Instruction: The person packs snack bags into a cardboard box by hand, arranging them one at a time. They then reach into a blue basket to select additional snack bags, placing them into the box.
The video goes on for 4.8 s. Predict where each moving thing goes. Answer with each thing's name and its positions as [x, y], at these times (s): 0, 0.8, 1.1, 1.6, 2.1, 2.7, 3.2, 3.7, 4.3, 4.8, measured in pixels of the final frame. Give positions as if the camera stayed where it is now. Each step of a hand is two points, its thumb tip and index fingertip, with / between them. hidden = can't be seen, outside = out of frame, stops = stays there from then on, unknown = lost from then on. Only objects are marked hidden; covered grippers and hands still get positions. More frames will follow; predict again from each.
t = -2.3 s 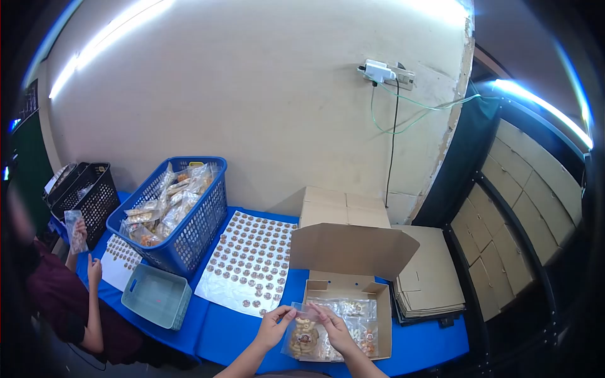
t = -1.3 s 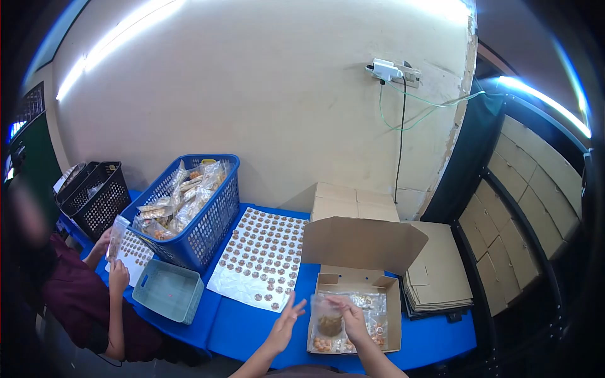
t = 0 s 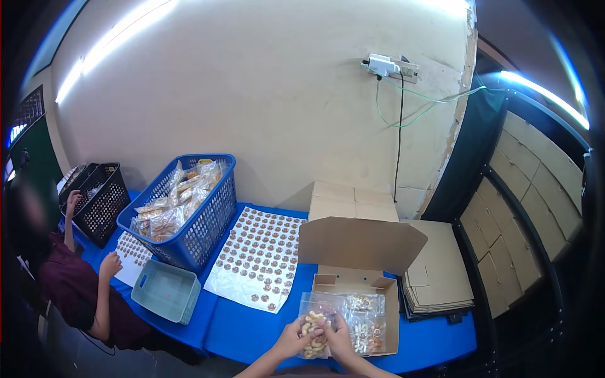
clear bag of pale curled snacks: [316, 327] [324, 315] [317, 330] [311, 333] [307, 337] [300, 320] [310, 337] [311, 325] [306, 329] [303, 326]
left hand: [316, 327]/[315, 318] [308, 323]/[307, 301] [322, 336]/[315, 309] [311, 327]/[320, 322] [301, 332]/[310, 330] [310, 333]/[301, 306] [304, 328]/[308, 320] [303, 325]/[308, 318] [288, 317]/[282, 310] [306, 336]/[306, 318]
right hand: [319, 323]/[323, 310] [333, 311]/[329, 305] [317, 320]/[317, 313] [321, 327]/[321, 317] [323, 331]/[312, 323] [302, 329]/[306, 306] [318, 318]/[312, 316] [311, 327]/[312, 312] [315, 322]/[310, 316] [304, 328]/[316, 303]

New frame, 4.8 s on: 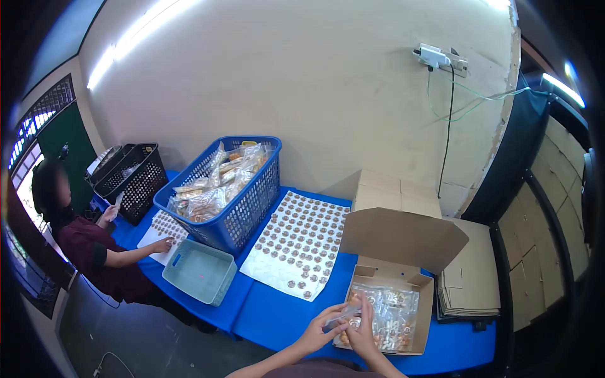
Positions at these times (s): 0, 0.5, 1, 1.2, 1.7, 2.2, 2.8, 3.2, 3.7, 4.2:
clear bag of pale curled snacks: [342, 318] [338, 329] [345, 304] [339, 314] [343, 331] [426, 306] [394, 328] [442, 301] [358, 323] [353, 320]
left hand: [344, 330]/[347, 311] [329, 316]/[338, 307] [345, 320]/[343, 310] [340, 315]/[341, 308] [333, 314]/[338, 314] [333, 316]/[339, 313] [367, 344]/[370, 339] [358, 339]/[363, 328] [359, 324]/[351, 307] [357, 338]/[363, 323]
right hand: [343, 321]/[358, 296] [357, 306]/[343, 301] [375, 301]/[367, 286] [347, 316]/[349, 300] [355, 317]/[349, 319] [438, 300]/[431, 295] [399, 324]/[406, 315] [432, 310]/[451, 301] [367, 328]/[373, 318] [380, 309]/[393, 302]

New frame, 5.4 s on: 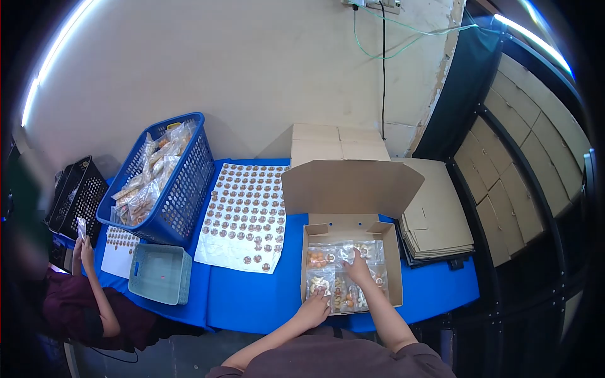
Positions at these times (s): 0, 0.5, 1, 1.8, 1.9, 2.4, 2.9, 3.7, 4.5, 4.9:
left hand: [331, 307]/[329, 296] [329, 309]/[334, 293] [263, 288]/[222, 272] [211, 287]/[175, 281] [181, 284]/[149, 281] [131, 280]/[116, 275] [112, 265]/[106, 255] [139, 213]/[140, 218] [138, 208]/[140, 207] [128, 207]/[128, 206]
right hand: [346, 261]/[356, 245] [352, 273]/[363, 252] [353, 280]/[366, 258] [315, 280]/[330, 260] [292, 275]/[307, 254] [183, 271]/[184, 246] [157, 252]/[152, 224] [145, 221]/[153, 218] [155, 223]/[165, 218] [140, 185]/[145, 180]

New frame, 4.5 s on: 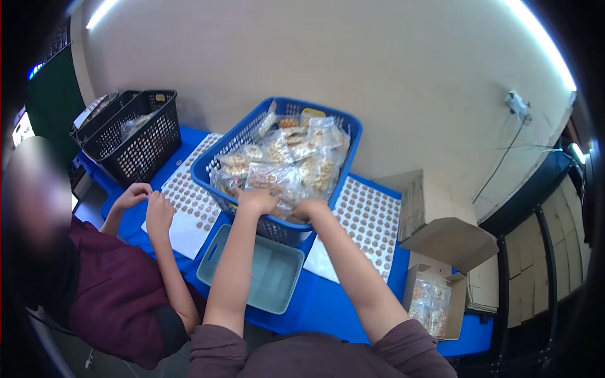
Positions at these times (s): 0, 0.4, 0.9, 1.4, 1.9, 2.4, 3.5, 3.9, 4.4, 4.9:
clear snack bag with green strip: hidden [296, 183] [310, 181] stops
clear bag of reddish-brown nuts: hidden hidden hidden hidden hidden hidden [284, 116] [268, 122] [268, 122] hidden
left hand: [282, 195]/[275, 192] [272, 189]/[265, 185] [270, 189]/[263, 184] [272, 191]/[263, 194] [274, 184]/[271, 184] [269, 185]/[276, 181] [271, 179]/[267, 189] stops
right hand: [289, 218]/[299, 214] [311, 173]/[315, 169] [348, 178]/[356, 174] [300, 207]/[302, 203] [295, 162]/[297, 138] [307, 143]/[307, 127] [301, 110]/[303, 112] [268, 146]/[266, 141] [242, 197]/[227, 178] [278, 128]/[282, 127]

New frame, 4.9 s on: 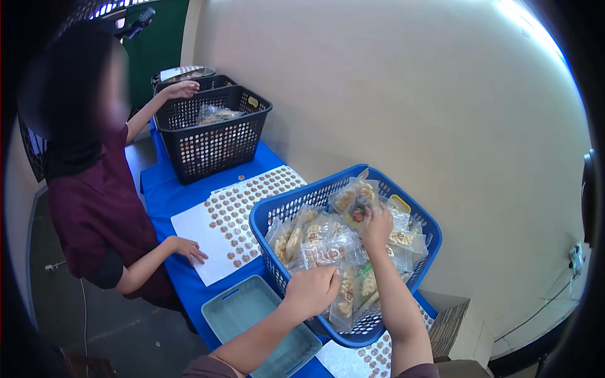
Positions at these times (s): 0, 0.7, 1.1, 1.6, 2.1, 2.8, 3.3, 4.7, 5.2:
clear bag of multicolored candies: [357, 203] [461, 326] outside hidden outside outside outside outside outside
shiny clear snack bag with round sticker: [326, 251] [332, 256] [338, 264] [354, 277] stops
left hand: [337, 275]/[329, 282] [340, 274]/[333, 276] [319, 290]/[315, 290] outside outside outside outside outside outside
right hand: [367, 212]/[371, 211] [471, 345]/[469, 336] outside unknown

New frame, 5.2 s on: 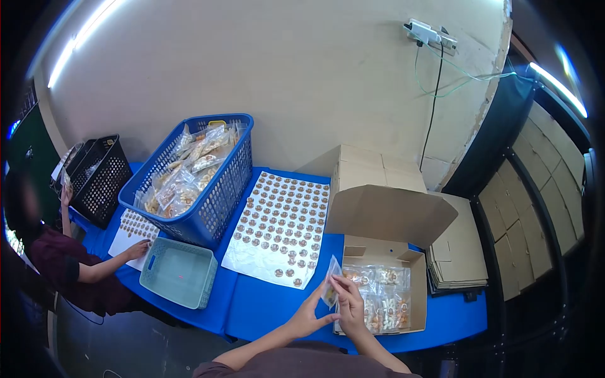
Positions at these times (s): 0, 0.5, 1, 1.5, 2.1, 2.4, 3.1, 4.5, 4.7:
clear bag of multicolored candies: [332, 283] [341, 307] [335, 301] [414, 289] [398, 306] [397, 301] [383, 306] hidden hidden
shiny clear snack bag with round sticker: [176, 190] [176, 190] [176, 190] [176, 190] [176, 190] [176, 190] [176, 190] [166, 190] [162, 191]
left hand: [335, 308]/[330, 279] [325, 306]/[335, 296] [335, 311]/[336, 295] [326, 303]/[326, 287] [357, 299]/[361, 287] [356, 299]/[362, 283] [348, 282]/[366, 268] [168, 208]/[166, 210] [169, 210]/[168, 211]
right hand: [334, 297]/[331, 283] [345, 299]/[339, 294] [348, 296]/[345, 284] [424, 282]/[421, 279] [404, 307]/[400, 301] [403, 303]/[399, 297] [385, 303]/[389, 302] [197, 228]/[191, 213] [157, 212]/[152, 197]

